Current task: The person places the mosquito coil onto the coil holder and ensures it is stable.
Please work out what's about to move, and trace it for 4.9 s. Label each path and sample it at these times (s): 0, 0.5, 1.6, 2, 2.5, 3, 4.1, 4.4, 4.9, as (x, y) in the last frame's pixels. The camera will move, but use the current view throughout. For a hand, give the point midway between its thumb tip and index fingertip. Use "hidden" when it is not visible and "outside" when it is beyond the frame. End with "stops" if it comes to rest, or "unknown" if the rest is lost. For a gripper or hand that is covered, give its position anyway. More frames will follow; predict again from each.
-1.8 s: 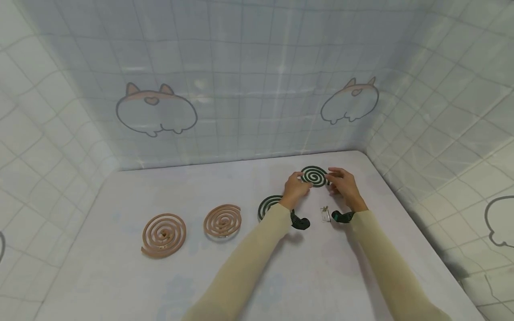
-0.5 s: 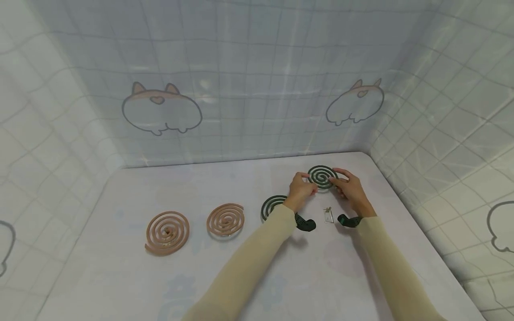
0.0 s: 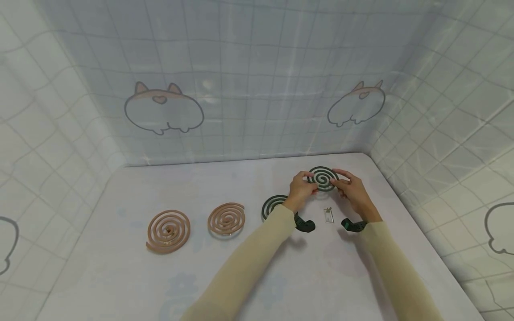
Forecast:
green spiral mosquito coil: (322, 178) (325, 180) (329, 189) (331, 193) (333, 196) (335, 201) (332, 207) stops
left hand: (311, 181) (314, 184) (321, 191) (322, 196) (325, 200) (326, 204) (324, 210) stops
right hand: (326, 175) (329, 176) (335, 185) (338, 189) (339, 194) (340, 197) (336, 204) stops

